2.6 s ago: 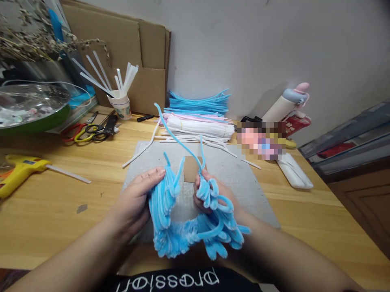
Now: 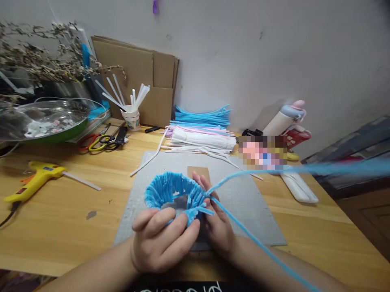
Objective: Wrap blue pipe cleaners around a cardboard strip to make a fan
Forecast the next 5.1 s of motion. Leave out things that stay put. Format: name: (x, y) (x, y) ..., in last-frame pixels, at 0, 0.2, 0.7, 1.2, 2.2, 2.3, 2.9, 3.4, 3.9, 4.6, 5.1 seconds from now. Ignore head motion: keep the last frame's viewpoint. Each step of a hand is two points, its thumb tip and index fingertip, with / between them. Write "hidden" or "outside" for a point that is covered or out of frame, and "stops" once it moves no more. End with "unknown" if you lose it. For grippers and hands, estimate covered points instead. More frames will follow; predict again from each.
blue looped pipe cleaner strip: (160, 190) (161, 193) (177, 203) (167, 189) (167, 188) (167, 187) (166, 184) (164, 184) (163, 182) (161, 180) (158, 180)
left hand: (185, 230)/(206, 227) (190, 238)/(208, 236) (168, 201)/(171, 195) (120, 175)/(121, 169) (167, 201)/(173, 200) (171, 202)/(172, 201) (174, 192)/(170, 202) (176, 183)/(176, 186) (173, 180)/(176, 184) (177, 194)/(176, 200) (175, 199)/(174, 205)

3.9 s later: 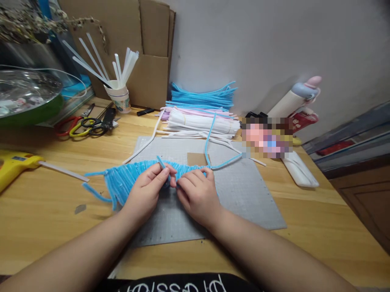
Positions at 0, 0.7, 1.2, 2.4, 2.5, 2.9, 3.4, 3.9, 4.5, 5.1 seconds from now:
blue looped pipe cleaner strip: (160, 172) (157, 169) (154, 169) (154, 167) stops
left hand: (171, 169)/(175, 174) (177, 185)/(175, 191) (174, 190)/(173, 197) (176, 192)/(175, 195) (175, 191)/(173, 196) (172, 191)/(170, 197) (173, 194)/(173, 199) (177, 189)/(178, 194) (176, 189)/(177, 192) (177, 184)/(178, 186)
right hand: (179, 186)/(179, 189) (185, 181)/(184, 185) (190, 177)/(185, 184) (180, 190)/(178, 189) (180, 190)/(178, 190) (184, 182)/(183, 183) (183, 182)/(180, 183) (187, 179)/(182, 182) (183, 185)/(183, 187) (192, 179)/(192, 177)

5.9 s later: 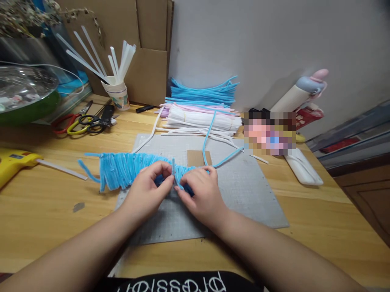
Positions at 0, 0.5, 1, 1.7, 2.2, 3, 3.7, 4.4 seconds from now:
left hand: (174, 175)/(172, 177) (177, 186)/(174, 193) (175, 186)/(174, 190) (173, 179)/(173, 181) (176, 186)/(177, 188) (180, 185)/(178, 185) (178, 181)/(178, 183) (177, 186)/(177, 190)
right hand: (177, 187)/(181, 187) (185, 177)/(185, 178) (183, 181)/(181, 181) (179, 197)/(180, 181) (186, 177)/(186, 179) (186, 177)/(185, 183) (186, 178)/(185, 180) (184, 181)/(181, 186)

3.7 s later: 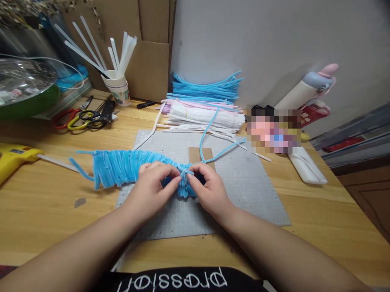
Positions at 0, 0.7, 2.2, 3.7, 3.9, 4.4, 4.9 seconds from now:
blue looped pipe cleaner strip: (150, 161) (148, 161) (145, 162) (143, 163) stops
left hand: (179, 178)/(179, 181) (179, 184)/(179, 187) (176, 176)/(172, 182) (178, 183)/(176, 188) (179, 184)/(177, 186) (184, 186)/(183, 181) (176, 178)/(175, 181)
right hand: (188, 175)/(186, 177) (185, 178)/(183, 183) (185, 195)/(185, 191) (187, 179)/(186, 185) (187, 179)/(183, 178) (186, 179)/(185, 185) (180, 192)/(180, 184)

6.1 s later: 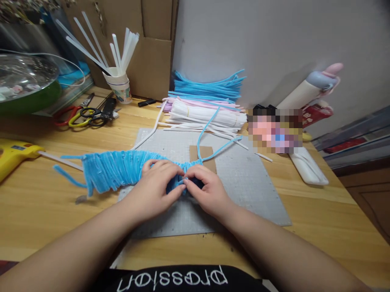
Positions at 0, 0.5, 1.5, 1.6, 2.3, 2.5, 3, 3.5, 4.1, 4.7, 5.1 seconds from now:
blue looped pipe cleaner strip: (143, 161) (146, 166) (152, 167) (152, 170) (157, 173) (158, 173) (160, 173) (161, 172) (156, 172) (169, 171) (170, 169)
left hand: (183, 185)/(185, 178) (177, 206)/(185, 180) (128, 185)/(146, 166) (137, 186)/(153, 163) (155, 184)/(170, 168) (162, 194)/(172, 170) (162, 188)/(175, 180) (162, 190)/(175, 177) (112, 179)/(94, 160) (127, 196)/(124, 206) (109, 196)/(113, 182)
right hand: (186, 180)/(185, 184) (190, 190)/(189, 193) (195, 186)/(199, 194) (193, 184)/(198, 192) (207, 201)/(206, 208) (206, 198)/(206, 204) (209, 201)/(209, 208) (215, 202)/(213, 209) (158, 202)/(166, 191) (179, 185)/(183, 178) (179, 184)/(176, 182)

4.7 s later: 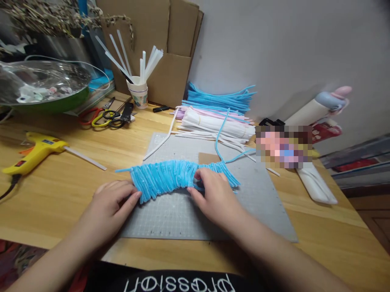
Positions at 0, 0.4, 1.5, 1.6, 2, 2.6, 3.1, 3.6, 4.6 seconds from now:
left hand: (143, 195)/(138, 204) (128, 193)/(131, 180) (175, 185)/(179, 181) (175, 186)/(179, 184) (176, 187)/(178, 187) (174, 188)/(176, 186) (177, 190)/(177, 187) (176, 190)/(177, 189) (182, 190)/(183, 186)
right hand: (191, 189)/(194, 183) (190, 188)/(187, 186) (184, 184)/(178, 182) (184, 186)/(178, 181) (184, 188)/(179, 187) (183, 190)/(178, 187) (185, 194)/(181, 188) (187, 195)/(186, 188) (185, 191)/(185, 187)

